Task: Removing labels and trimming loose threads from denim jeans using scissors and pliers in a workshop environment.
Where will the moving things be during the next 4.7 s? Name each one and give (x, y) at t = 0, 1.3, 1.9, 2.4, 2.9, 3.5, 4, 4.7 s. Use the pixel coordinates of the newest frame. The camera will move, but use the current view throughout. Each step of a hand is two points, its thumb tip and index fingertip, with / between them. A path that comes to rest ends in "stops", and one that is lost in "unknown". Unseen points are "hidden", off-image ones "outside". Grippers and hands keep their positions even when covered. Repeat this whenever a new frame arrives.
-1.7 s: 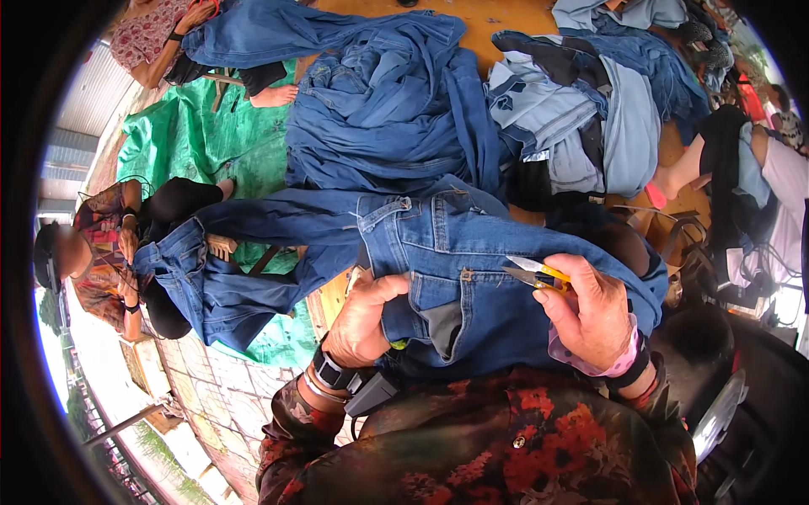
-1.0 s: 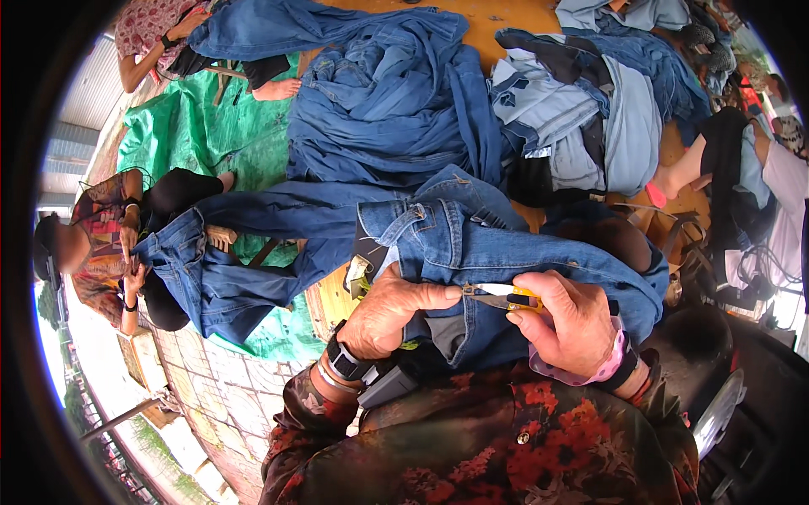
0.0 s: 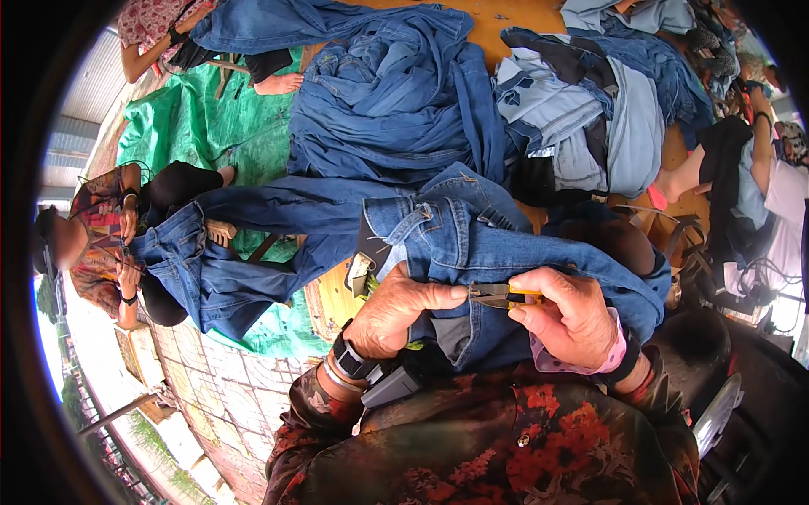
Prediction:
left hand: (469, 294)/(465, 252) (468, 291)/(469, 252) (468, 293)/(465, 248) (467, 296)/(462, 246) (464, 288)/(461, 243) (465, 292)/(453, 237) stops

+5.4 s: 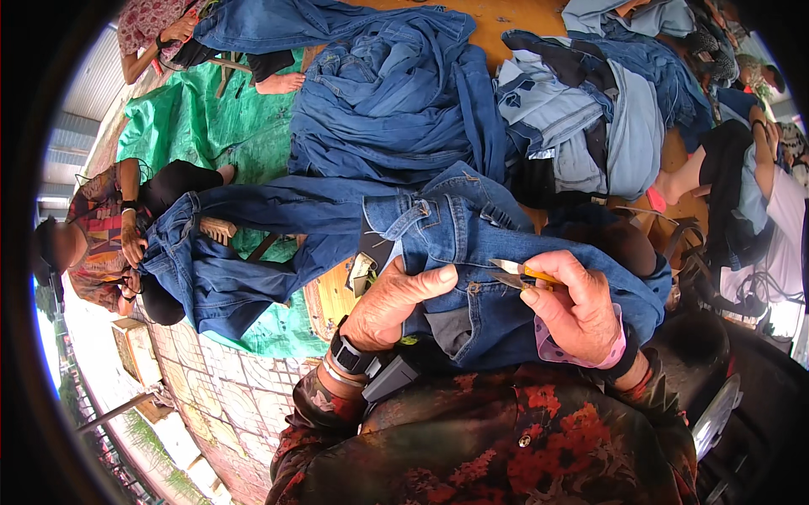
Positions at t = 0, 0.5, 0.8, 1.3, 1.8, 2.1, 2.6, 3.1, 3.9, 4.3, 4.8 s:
yellow-handled thread snips: (526, 275) (519, 297) (516, 297) (507, 295) (516, 296) (513, 293) (504, 294) (510, 299) (525, 287) (508, 293) (519, 296)
left hand: (462, 275)/(462, 241) (468, 299)/(471, 253) (466, 297)/(469, 251) (465, 294)/(468, 256) stops
right hand: (528, 294)/(533, 271) (529, 309)/(534, 283) (530, 309)/(532, 284) (516, 311)/(522, 285) (527, 308)/(530, 286) (521, 307)/(525, 282) (512, 306)/(516, 285) (519, 313)/(524, 287) (527, 300)/(533, 282) (515, 309)/(522, 284) (525, 313)/(531, 288)

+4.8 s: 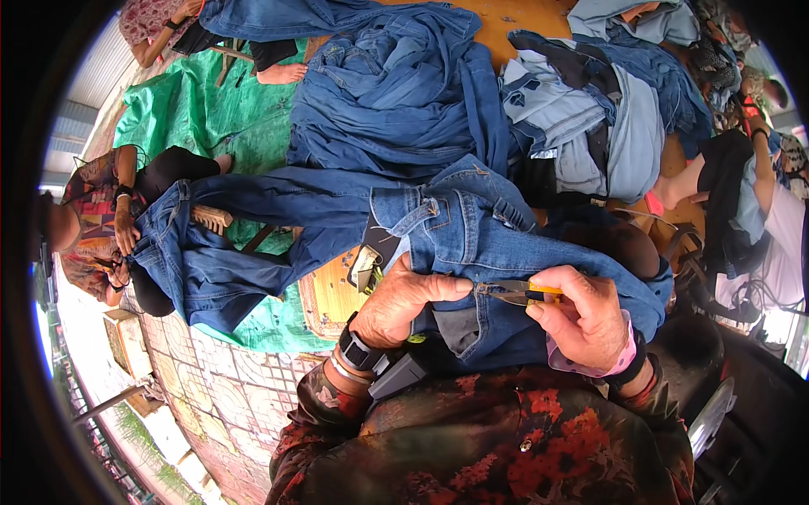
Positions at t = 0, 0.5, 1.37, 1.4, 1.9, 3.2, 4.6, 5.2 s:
yellow-handled thread snips: (526, 293) (529, 276) (559, 225) (560, 225) (511, 271) (449, 307) (426, 332) (418, 332)
blue jeans with black waist lining: (503, 255) (495, 263) (495, 263) (495, 263) (472, 252) (476, 250) (475, 254) (470, 255)
left hand: (469, 287)/(472, 252) (399, 253)/(366, 218) (292, 189)/(299, 181) (305, 205)/(315, 198) (397, 305)/(399, 287) (399, 313)/(397, 311) (387, 339)/(385, 334) (381, 341)/(381, 339)
right hand: (532, 310)/(539, 285) (533, 296)/(541, 271) (561, 243)/(561, 231) (562, 242)/(561, 230) (515, 288)/(516, 262) (463, 318)/(460, 302) (444, 343)/(439, 327) (430, 340)/(436, 329)

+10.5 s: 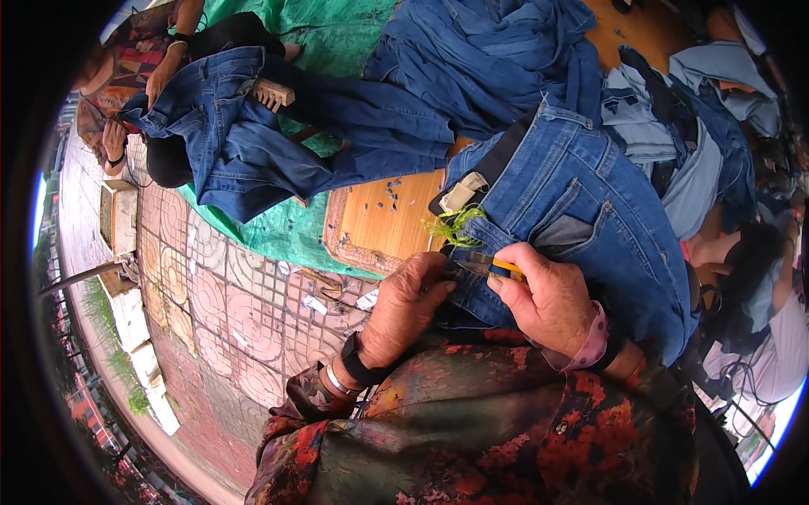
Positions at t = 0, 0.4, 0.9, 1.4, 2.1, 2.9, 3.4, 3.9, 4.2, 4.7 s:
yellow-handled thread snips: (490, 264) (491, 268) (482, 279) (477, 280) (484, 275) (498, 303) stops
left hand: (450, 289)/(445, 264) (442, 288)/(441, 279) (439, 288)/(442, 293) (439, 290)/(442, 293) (370, 263)/(372, 269) (443, 307)/(450, 301) stops
right hand: (497, 280)/(504, 263) (498, 283)/(505, 266) (492, 294)/(502, 279) (489, 294)/(498, 280) (491, 287)/(498, 273) (507, 320)/(512, 297) (501, 322)/(504, 300) stops

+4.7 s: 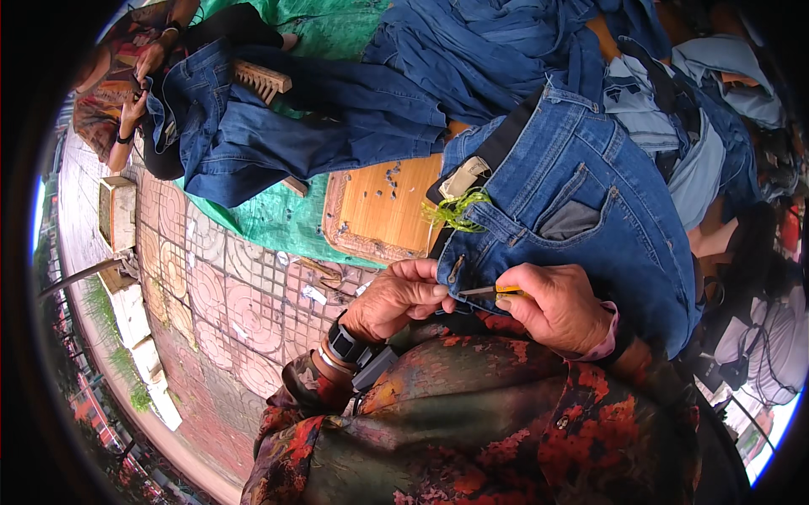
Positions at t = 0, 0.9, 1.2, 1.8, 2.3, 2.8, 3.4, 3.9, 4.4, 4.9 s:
yellow-handled thread snips: (496, 290) (560, 244) (586, 226) (604, 229) (608, 205) (636, 201) (627, 238) (623, 224) (620, 223) (638, 238)
blue jeans with black waist lining: (570, 215) (581, 206) (581, 205) (593, 209) (631, 210) (638, 216) (633, 211) stops
left hand: (442, 288)/(450, 283) (438, 247)/(445, 249) (412, 241)/(419, 245) (545, 243)/(560, 210) (580, 209)/(576, 218) (582, 228)/(586, 223) (584, 208)/(580, 209) (583, 207)/(581, 209) (586, 208)/(583, 209) (577, 207)/(582, 206)
right hand: (502, 304)/(508, 289) (541, 262)/(546, 253) (567, 248)/(565, 239) (581, 254)/(576, 237) (596, 219)/(584, 207) (619, 210)/(604, 207) (623, 253)/(633, 238) (614, 239)/(638, 220) (613, 238)/(637, 221) (632, 253)/(646, 238)

